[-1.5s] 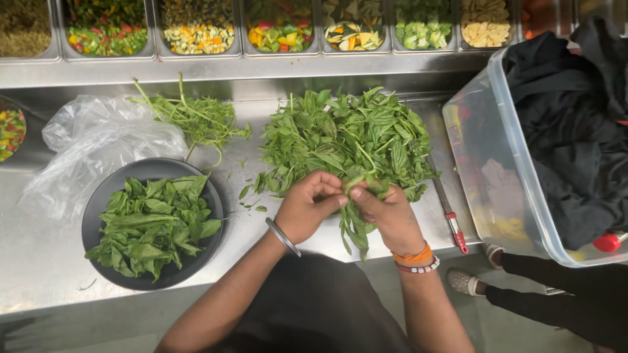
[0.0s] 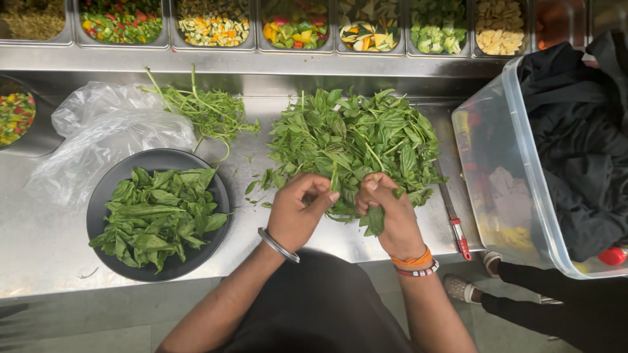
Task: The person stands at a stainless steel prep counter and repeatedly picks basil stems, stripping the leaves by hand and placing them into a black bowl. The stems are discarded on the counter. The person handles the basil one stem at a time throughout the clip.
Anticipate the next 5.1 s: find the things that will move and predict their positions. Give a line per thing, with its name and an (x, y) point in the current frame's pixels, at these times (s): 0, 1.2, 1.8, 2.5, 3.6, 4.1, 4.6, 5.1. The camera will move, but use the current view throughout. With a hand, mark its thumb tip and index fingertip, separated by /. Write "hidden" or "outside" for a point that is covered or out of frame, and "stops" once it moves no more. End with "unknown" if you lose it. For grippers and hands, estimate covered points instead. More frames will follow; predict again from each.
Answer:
basil sprig: (339, 194) (332, 207) (328, 209) (327, 211) (286, 218) (290, 219) (281, 212) (292, 210)
left hand: (336, 195)/(329, 188) (327, 191)/(329, 185) (325, 189)/(323, 189) (326, 192)/(325, 192) (273, 201)/(268, 200) (282, 202)/(278, 204) (262, 192)/(259, 194) (282, 196)/(284, 199)
right hand: (372, 183)/(368, 188) (332, 202)/(330, 199) (362, 180)/(357, 194) (336, 205)/(331, 202) (287, 149)/(279, 156) (176, 172)/(175, 161) (300, 215)/(296, 200) (304, 215)/(300, 212)

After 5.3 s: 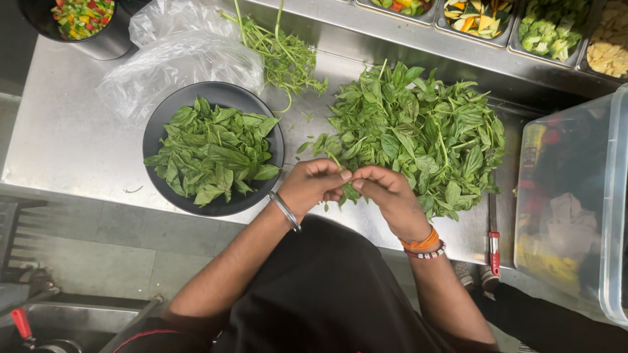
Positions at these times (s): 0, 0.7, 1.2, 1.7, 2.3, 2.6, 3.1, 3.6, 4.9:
basil sprig: (346, 180) (348, 180) (346, 180) (334, 158) hidden hidden hidden hidden hidden
basil sprig: hidden hidden hidden hidden hidden hidden (448, 154) (456, 195) (382, 179)
left hand: (346, 174)/(343, 180) (346, 173)/(340, 180) (355, 182)/(343, 192) (341, 148)/(332, 160) (235, 76)/(241, 78) (242, 123)/(244, 125) (369, 182)/(368, 177) (404, 161)/(403, 157) (398, 149)/(388, 156)
right hand: (359, 185)/(352, 182) (371, 185)/(361, 177) (362, 193)/(356, 190) (376, 180)/(372, 180) (278, 152)/(272, 130) (357, 169)/(358, 157) (456, 160)/(458, 157) (468, 180)/(459, 172) (404, 196)/(404, 182)

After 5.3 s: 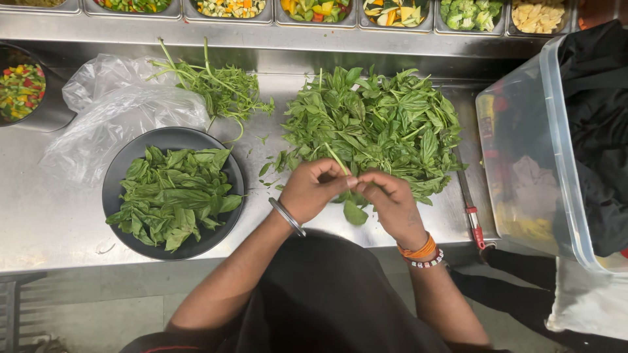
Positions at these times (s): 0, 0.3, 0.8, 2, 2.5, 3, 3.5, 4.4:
basil sprig: (350, 186) (339, 193) (344, 184) (326, 174) (339, 186) (337, 194) (340, 183) (331, 179)
left hand: (352, 181)/(348, 183) (347, 183)/(344, 188) (349, 182)/(339, 185) (336, 170)/(335, 172) (331, 181)/(337, 183) (335, 195)/(341, 194) (335, 178)/(339, 180) (325, 170)/(327, 176)
right hand: (363, 189)/(356, 189) (402, 183)/(400, 201) (351, 199)/(348, 201) (367, 192)/(362, 196) (368, 196)/(366, 185) (354, 216)/(349, 196) (388, 180)/(379, 186) (367, 189)/(361, 187)

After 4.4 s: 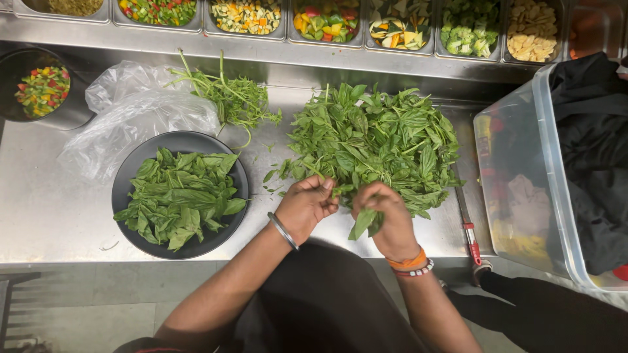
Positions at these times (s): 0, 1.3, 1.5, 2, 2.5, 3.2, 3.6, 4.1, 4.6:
basil sprig: (335, 190) (320, 220) (309, 229) (292, 232) (242, 102) hidden hidden hidden hidden
basil sprig: hidden hidden hidden hidden hidden (379, 173) (391, 176) (400, 187) (382, 172)
left hand: (329, 182)/(330, 187) (328, 223)/(322, 233) (314, 252)/(304, 251) (293, 253)/(282, 255) (255, 118)/(258, 132) (345, 186)/(341, 188) (391, 202)/(392, 195) (401, 185)/(409, 167) (382, 183)/(379, 162)
right hand: (370, 202)/(364, 199) (307, 161)/(300, 166) (185, 187)/(178, 179) (168, 226)/(139, 196) (411, 145)/(396, 138) (400, 186)/(399, 185) (410, 190)/(408, 179) (426, 184)/(417, 179) (404, 176)/(408, 165)

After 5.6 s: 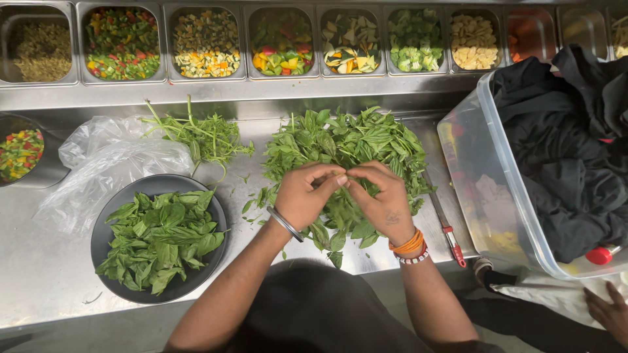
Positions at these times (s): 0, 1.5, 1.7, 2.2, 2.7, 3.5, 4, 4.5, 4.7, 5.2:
basil sprig: (342, 198) (346, 221) (341, 203) (328, 203) (332, 208) (334, 201) (330, 213) (333, 220) (333, 221) (331, 216)
left hand: (343, 181)/(342, 175) (342, 197)/(335, 197) (329, 181)/(318, 187) (328, 179)/(315, 186) (325, 198)/(318, 209) (334, 204)/(336, 201) (325, 212)/(328, 216) (328, 217)/(327, 219) (327, 215)/(327, 220) (329, 212)/(327, 217)
right hand: (350, 185)/(350, 174) (377, 195)/(373, 204) (415, 181)/(409, 182) (338, 214)/(338, 204) (344, 210)/(342, 203) (335, 213)/(340, 209) (358, 209)/(351, 199) (337, 221)/(335, 222) (353, 209)/(349, 210) (337, 223)/(337, 214)

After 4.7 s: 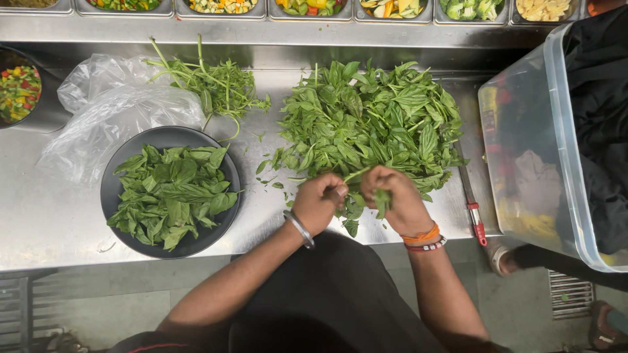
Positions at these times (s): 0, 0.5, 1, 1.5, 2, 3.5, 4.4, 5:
basil sprig: (351, 194) (350, 188) (351, 189) (344, 185) (348, 175) (352, 191) stops
left hand: (346, 187)/(345, 192) (348, 184)/(346, 189) (341, 182)/(344, 186) (327, 177)/(329, 185) (344, 167)/(333, 152) (358, 186)/(358, 182) (359, 185)/(362, 178) (359, 192)/(362, 183)
right hand: (376, 183)/(372, 185) (357, 197)/(358, 188) (375, 193)/(372, 183) (376, 204)/(372, 203) (382, 181)/(375, 197) (381, 182)/(373, 182) (384, 180)/(381, 171) (370, 194)/(370, 187)

